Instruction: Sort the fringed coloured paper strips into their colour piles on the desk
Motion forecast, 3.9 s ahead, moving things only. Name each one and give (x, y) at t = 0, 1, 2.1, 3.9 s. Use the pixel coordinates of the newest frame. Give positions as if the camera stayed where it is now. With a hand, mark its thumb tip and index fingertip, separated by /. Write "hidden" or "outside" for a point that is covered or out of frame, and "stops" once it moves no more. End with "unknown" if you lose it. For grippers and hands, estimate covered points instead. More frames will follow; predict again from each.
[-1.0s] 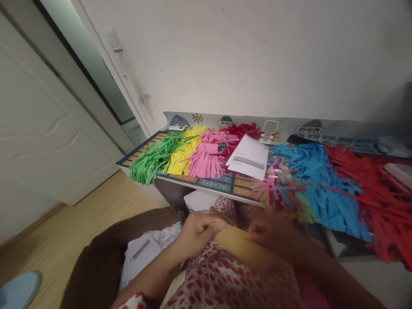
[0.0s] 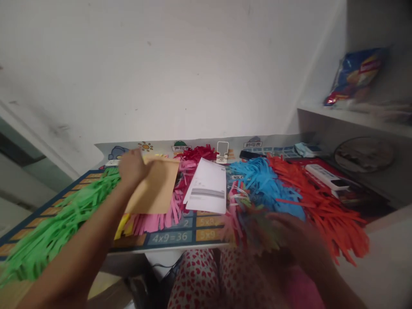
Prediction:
white envelope with bunting picture: (207, 186) (228, 204) (233, 196) (252, 220)
bundle of multicoloured fringed paper strips: (248, 220) hidden (285, 261) hidden
left hand: (163, 164)/(156, 156) (250, 182)/(246, 183) (245, 221)/(247, 208) (237, 193)/(234, 185)

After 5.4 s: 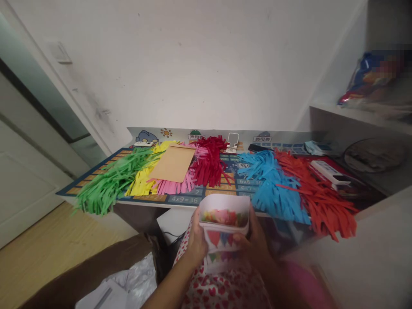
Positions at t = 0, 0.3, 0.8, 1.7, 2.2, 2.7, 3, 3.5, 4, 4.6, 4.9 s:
white envelope with bunting picture: (224, 232) (223, 235) (220, 233) (226, 231) (232, 235) (232, 233) (232, 233) (232, 231) (231, 228) (234, 229) (235, 228)
left hand: (199, 224)/(205, 206) (202, 215)/(204, 207) (203, 216)/(203, 211) (213, 218)/(208, 214) (213, 228)/(213, 220) (213, 223)/(213, 223) (214, 222)/(213, 224) (218, 217)/(218, 215) (224, 212)/(231, 213) (227, 209)/(234, 212) (227, 216)/(238, 210)
right hand: (234, 230)/(245, 200) (239, 228)/(247, 207) (231, 230)/(242, 211) (236, 230)/(242, 217) (248, 235)/(252, 227) (244, 237)/(253, 234) (252, 230)/(254, 228) (247, 224)/(249, 222) (244, 215)/(239, 210) (243, 210)/(239, 212) (242, 214)/(235, 209)

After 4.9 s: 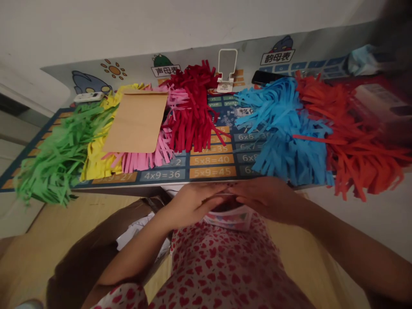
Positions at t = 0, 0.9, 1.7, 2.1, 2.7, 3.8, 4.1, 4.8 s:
white envelope with bunting picture: (229, 215) (228, 216) (242, 217) (241, 218) (239, 219) (238, 222) (238, 220) (225, 224)
left hand: (217, 198)/(233, 187) (218, 224)/(219, 208) (233, 229)/(232, 209) (221, 217)/(227, 210) (231, 216)/(231, 212) (226, 219)/(232, 210) (222, 221)/(233, 206) (210, 216)/(209, 225)
right hand: (239, 194)/(230, 187) (241, 219)/(233, 207) (236, 225)/(231, 208) (235, 222)/(228, 207) (241, 220)/(227, 214) (242, 225)/(226, 215) (241, 225)/(226, 209) (243, 226)/(227, 214)

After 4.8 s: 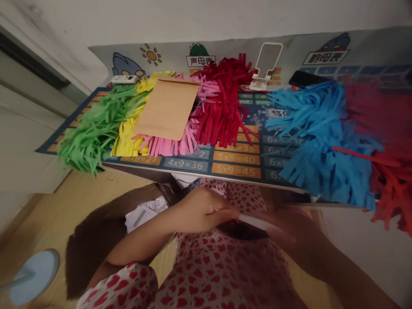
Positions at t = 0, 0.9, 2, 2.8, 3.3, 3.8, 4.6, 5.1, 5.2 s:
white envelope with bunting picture: (248, 225) (246, 213) (253, 209) (251, 209) (253, 208) (265, 212) (257, 209) (258, 213) (261, 215)
left hand: (236, 213)/(232, 222) (218, 197)/(227, 200) (227, 191)/(231, 186) (230, 190)/(238, 194) (238, 196)/(239, 193) unknown
right hand: (266, 230)/(249, 214) (258, 220)/(265, 207) (282, 206)/(287, 190) (277, 207)/(266, 201) (272, 207)/(270, 196) (269, 213)/(265, 202) (259, 213)/(261, 205) (268, 214)/(258, 205) (272, 218)/(262, 199)

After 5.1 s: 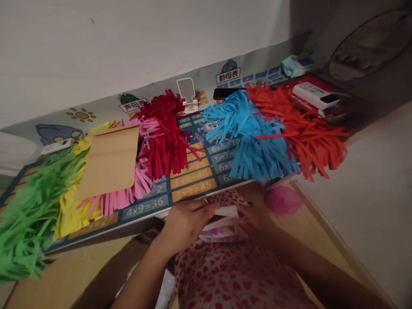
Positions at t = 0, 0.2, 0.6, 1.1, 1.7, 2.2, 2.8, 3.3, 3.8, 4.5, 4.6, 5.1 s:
white envelope with bunting picture: (223, 224) (225, 224) (230, 223) (236, 224) (235, 224) (237, 225) (201, 222) (216, 227) (216, 227) (216, 229) (216, 230) (215, 232)
left hand: (210, 214)/(219, 206) (213, 215)/(221, 205) (225, 214)/(228, 208) (233, 215)/(244, 211) (234, 213)/(240, 211) (236, 214)/(238, 214) (243, 222)/(244, 219) (202, 225)/(197, 213) (197, 223)/(196, 219) (195, 222)/(199, 216) (194, 224)/(199, 216) (193, 226)/(200, 216)
right hand: (233, 219)/(225, 215) (236, 221)/(225, 207) (242, 220)/(233, 202) (243, 220)/(235, 196) (241, 218)/(232, 196) (240, 219)/(230, 198) (245, 221)/(234, 207) (246, 215)/(238, 210) stops

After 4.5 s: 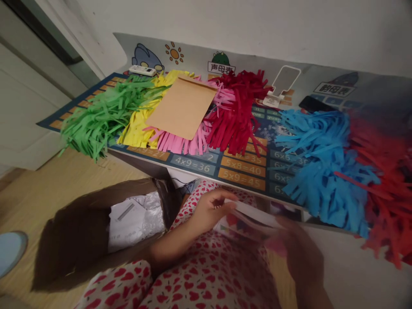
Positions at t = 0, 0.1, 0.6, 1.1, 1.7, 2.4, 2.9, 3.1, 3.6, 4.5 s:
white envelope with bunting picture: (248, 223) (247, 223) (245, 225) (249, 223) (237, 218) (232, 219) (233, 217) (233, 215) (230, 222) (253, 229)
left hand: (238, 205)/(239, 201) (238, 206)/(240, 202) (235, 206)/(241, 202) (239, 208)/(243, 203) (232, 207)/(240, 199) (226, 211)/(235, 202) (235, 221)/(235, 205) (233, 213)/(233, 202) (232, 221)/(235, 210) (233, 221)/(243, 216)
right hand: (282, 230)/(274, 221) (281, 230)/(274, 222) (280, 229)/(273, 221) (271, 228)/(267, 220) (245, 212)/(230, 205) (239, 214)/(225, 206) (240, 214)/(235, 213) (240, 211)/(234, 211) (237, 224)/(228, 214) (270, 242)/(265, 227)

